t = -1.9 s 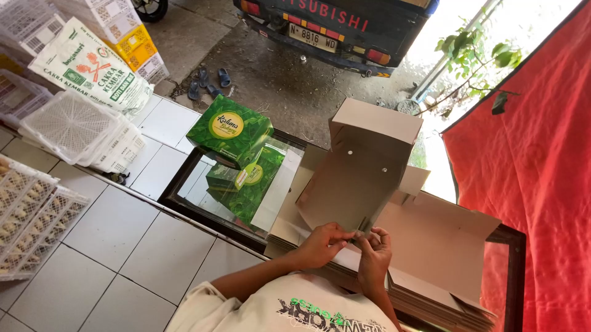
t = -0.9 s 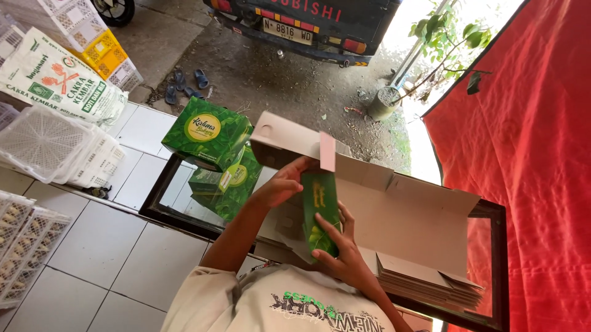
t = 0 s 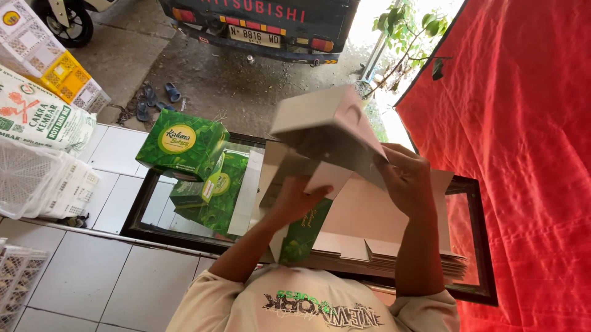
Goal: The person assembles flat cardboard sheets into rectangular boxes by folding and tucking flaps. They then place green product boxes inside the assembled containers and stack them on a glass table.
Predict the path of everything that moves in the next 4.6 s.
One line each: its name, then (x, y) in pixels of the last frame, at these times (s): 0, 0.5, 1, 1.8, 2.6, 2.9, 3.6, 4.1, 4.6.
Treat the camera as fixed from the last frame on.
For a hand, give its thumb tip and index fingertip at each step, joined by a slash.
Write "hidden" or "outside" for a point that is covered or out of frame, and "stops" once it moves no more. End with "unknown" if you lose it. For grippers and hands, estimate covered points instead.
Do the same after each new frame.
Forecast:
green Kaluna Bakery cardboard box: (319, 166) (305, 191) (307, 190) (311, 198) (328, 172) (325, 197) (294, 209) (275, 209) (263, 231)
left hand: (328, 190)/(328, 182) (319, 170)/(319, 163) (317, 178)/(319, 170) (336, 206)/(329, 184) (268, 186)/(266, 164) (276, 184)/(289, 180) (248, 185)/(250, 171) (229, 163)/(248, 162) (201, 235)/(218, 212)
right hand: (376, 157)/(372, 142) (347, 176)/(346, 157) (342, 185)/(345, 181) (339, 212)/(342, 198) (356, 229)/(355, 189) (333, 239)/(320, 225) (339, 196)/(362, 168) (315, 191)/(330, 158) (308, 268)/(310, 227)

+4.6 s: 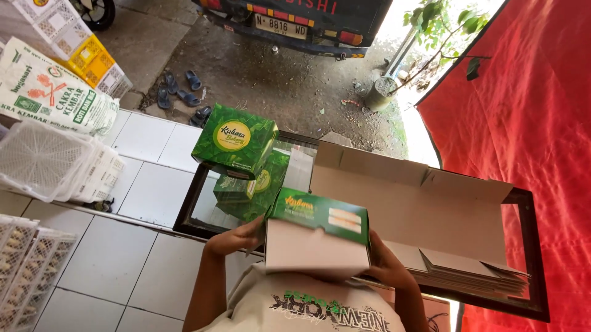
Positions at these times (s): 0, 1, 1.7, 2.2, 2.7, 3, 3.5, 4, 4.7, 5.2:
green Kaluna Bakery cardboard box: (317, 232) (321, 246) (239, 133) stops
green Kaluna Bakery cardboard box: (406, 212) (406, 212) (406, 212) (406, 212) (406, 212) (406, 212) (415, 212) (423, 210) (458, 195) (499, 208)
left hand: (257, 235)/(267, 211) (283, 280)/(287, 230) (221, 168)/(198, 139) (211, 167)/(172, 152) (308, 252)/(312, 244) (304, 244)/(307, 234) (322, 210)/(301, 190) (325, 208)/(312, 197) (370, 206)/(379, 196) (333, 218)/(335, 208)
right hand: (362, 270)/(361, 228) (346, 282)/(368, 248) (262, 183)/(243, 163) (269, 188)/(262, 160) (374, 276)/(362, 250) (382, 275)/(373, 251) (386, 273)/(380, 245) (393, 282)/(381, 250) (421, 281)/(408, 249) (484, 268)/(530, 240)

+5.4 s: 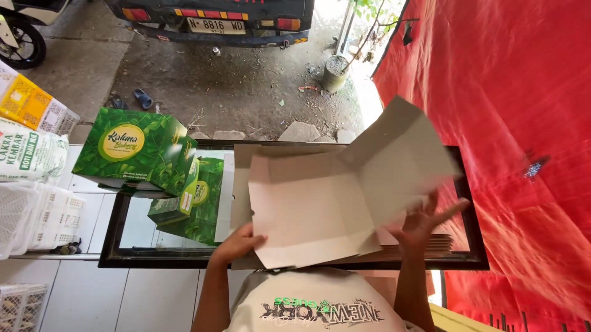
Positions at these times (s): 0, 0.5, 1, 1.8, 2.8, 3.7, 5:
green Kaluna Bakery cardboard box: (346, 194) (306, 200) (312, 191) (305, 194) (285, 197) (346, 163) (308, 157)
left hand: (263, 230)/(266, 226) (302, 227)/(299, 199) (338, 212)/(330, 203) (329, 224)/(333, 217) (311, 219)/(314, 203) (303, 208)/(297, 204) (315, 214)/(305, 217)
right hand: (392, 226)/(456, 201) (324, 244)/(326, 199) (358, 210)/(367, 209) (336, 231)/(344, 222) (310, 266)/(321, 256) (332, 239)/(330, 225) (324, 215)/(320, 219)

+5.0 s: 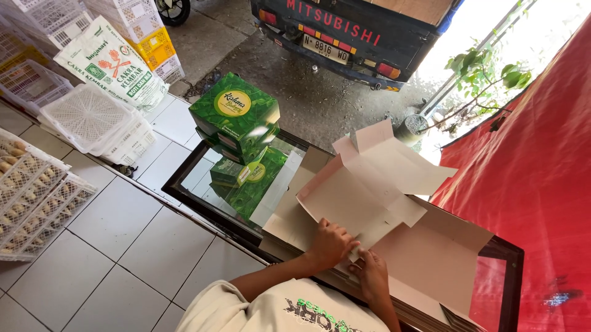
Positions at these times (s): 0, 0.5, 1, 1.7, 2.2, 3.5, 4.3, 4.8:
green Kaluna Bakery cardboard box: (374, 189) (364, 188) (357, 186) (400, 209) (387, 186) (321, 228) (283, 251) (294, 256)
left hand: (357, 243)/(346, 242) (348, 256)/(358, 245) (355, 259)/(360, 253) (344, 271)/(348, 273) (342, 283)/(348, 283) (322, 208)/(336, 206) (274, 228)/(294, 231) (299, 219)/(326, 224)
right hand: (361, 249)/(356, 251) (362, 247)/(358, 243) (376, 262)/(369, 265) (399, 257)/(418, 230) (352, 250)/(403, 220) (389, 224)/(396, 220) (367, 245)/(371, 238) (360, 262)/(368, 250)

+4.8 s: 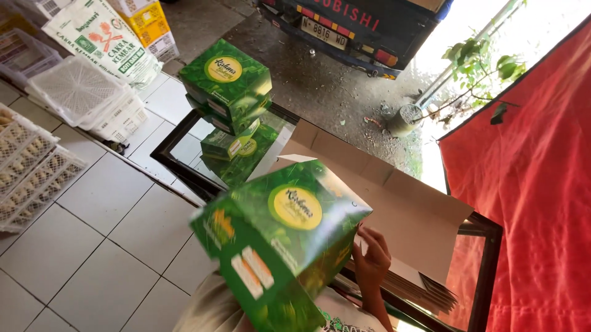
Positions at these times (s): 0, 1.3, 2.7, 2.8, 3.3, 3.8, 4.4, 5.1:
green Kaluna Bakery cardboard box: (286, 235) (326, 182) (339, 204) (357, 196) (367, 205) (338, 174) (307, 172) (313, 171)
left hand: (292, 198)/(319, 204) (341, 212)/(346, 204) (293, 180)/(310, 174) (275, 174)/(309, 155) (339, 245)/(331, 240) (328, 216)/(320, 216) (310, 214)/(311, 208) (307, 232)/(313, 229)
right hand: (352, 243)/(360, 231) (356, 216)/(362, 214) (343, 237)/(379, 235) (348, 247)/(375, 260) (395, 253)/(357, 239) (356, 232)/(352, 236) (324, 216)/(320, 219) (328, 239)/(318, 244)

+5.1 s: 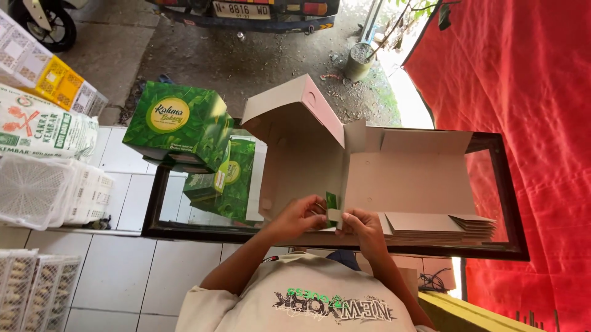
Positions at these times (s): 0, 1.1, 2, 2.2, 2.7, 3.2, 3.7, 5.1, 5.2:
green Kaluna Bakery cardboard box: (300, 157) (270, 166) (307, 175) (309, 174) (311, 166) (314, 165) (313, 164) (309, 166) (309, 166)
left hand: (323, 218)/(327, 211) (305, 182)/(312, 166) (335, 215)/(350, 186) (361, 223)/(353, 178) (342, 152)/(347, 153) (348, 152)/(354, 153) (351, 152)/(351, 159) (339, 152)/(346, 150) (338, 152)/(346, 151)
right hand: (346, 214)/(339, 222) (290, 237)/(300, 193) (357, 170)/(357, 154) (361, 161)/(360, 168) (350, 160)/(351, 163) (351, 159)/(354, 163) (354, 158)/(357, 165) (345, 163)/(350, 166) (343, 164)/(349, 167)

